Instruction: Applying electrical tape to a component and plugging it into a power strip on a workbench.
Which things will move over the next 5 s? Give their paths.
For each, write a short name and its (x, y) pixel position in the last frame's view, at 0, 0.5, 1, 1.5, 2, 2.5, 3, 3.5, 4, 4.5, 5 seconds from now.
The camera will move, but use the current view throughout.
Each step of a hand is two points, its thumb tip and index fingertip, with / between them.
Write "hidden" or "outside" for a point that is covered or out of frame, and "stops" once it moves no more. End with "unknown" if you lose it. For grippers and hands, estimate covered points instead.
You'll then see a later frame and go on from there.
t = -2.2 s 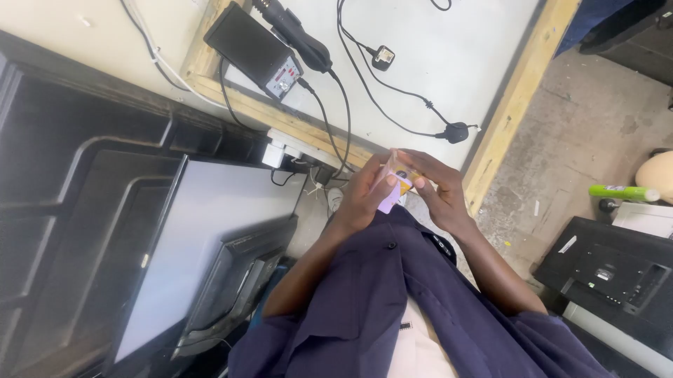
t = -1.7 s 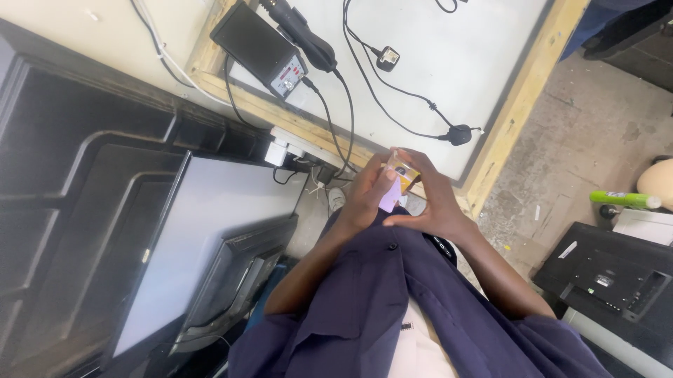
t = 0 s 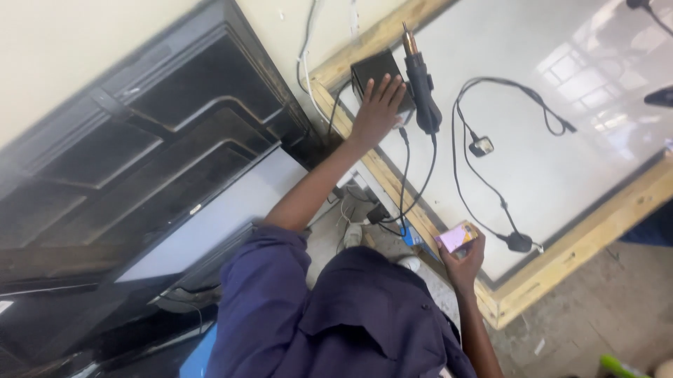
small purple and orange box: (456, 237) (457, 236) (458, 235) (450, 234) (450, 236) (444, 239) (445, 228) (441, 228) stops
left hand: (400, 121)/(404, 87) (383, 98)/(380, 66) unknown
right hand: (436, 243)/(468, 226) (438, 239)/(465, 226) (436, 241)/(470, 224) (430, 237)/(463, 223) (430, 237)/(463, 227) (422, 241)/(467, 231) (430, 238)/(462, 217) (425, 228)/(463, 218) (426, 228)/(465, 220) (426, 225)/(464, 217) (425, 224)/(460, 215)

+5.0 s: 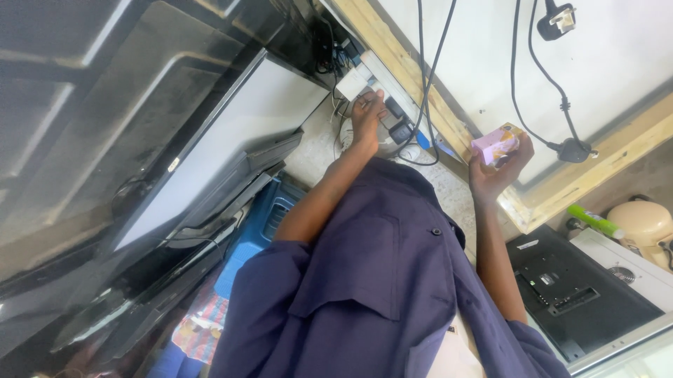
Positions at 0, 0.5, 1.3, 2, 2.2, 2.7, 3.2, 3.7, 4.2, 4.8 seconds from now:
left hand: (381, 89)/(374, 94) (373, 96)/(364, 95) (366, 100)/(368, 96) (370, 99)/(369, 93) (370, 97)/(369, 91) (372, 94)/(368, 88) (376, 92)/(369, 87) (379, 94)/(369, 90) stops

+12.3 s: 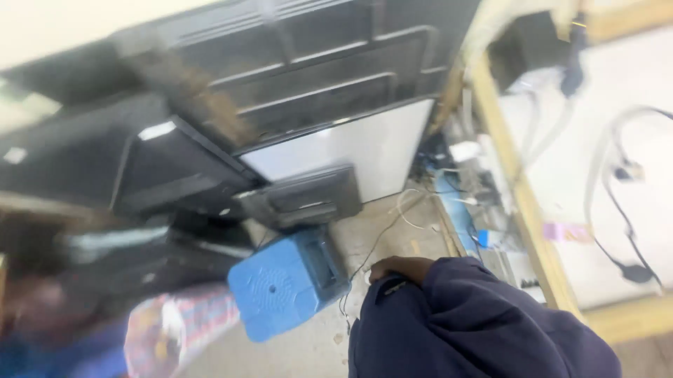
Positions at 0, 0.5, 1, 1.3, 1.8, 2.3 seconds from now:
right hand: (371, 282)/(377, 284) (416, 282)/(411, 288) (425, 292)/(421, 298) (419, 289)/(417, 295) (403, 285)/(403, 289) (417, 308)/(417, 312)

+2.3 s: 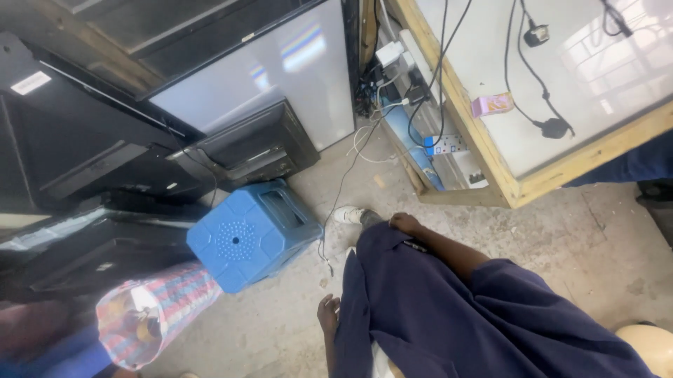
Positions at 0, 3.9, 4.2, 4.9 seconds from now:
roll of black tape: hidden outside (629, 78) (463, 225)
left hand: (333, 296)/(330, 291) (442, 211)/(440, 220) (627, 149)/(606, 124) (415, 281)/(399, 266)
right hand: (387, 221)/(388, 225) outside (626, 112)/(630, 94) (476, 239)/(470, 228)

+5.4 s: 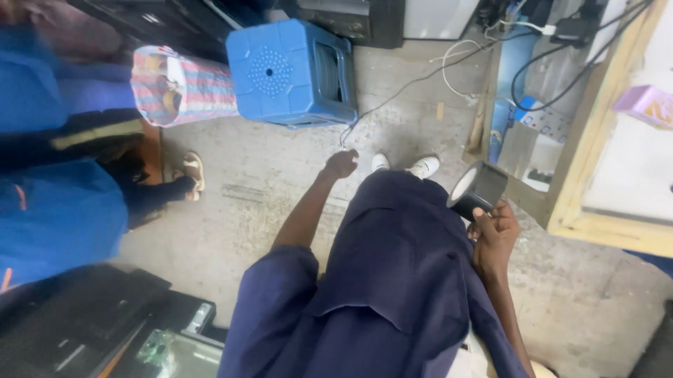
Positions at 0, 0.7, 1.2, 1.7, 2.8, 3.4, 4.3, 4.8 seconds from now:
roll of black tape: (477, 192) (474, 109) (432, 124) (430, 129) (431, 124) (426, 123) (424, 127) (426, 121)
left hand: (358, 163)/(358, 155) (478, 52)/(482, 54) (550, 23)/outside (548, 23)/outside (559, 15)/outside (541, 35)/(568, 10) outside outside
right hand: (478, 212)/(483, 202) (463, 125)/(470, 124) (428, 129)/(433, 134) (426, 135)/(432, 138) (424, 123)/(429, 129) (423, 129)/(428, 133) (422, 131)/(426, 137) (422, 125)/(427, 130)

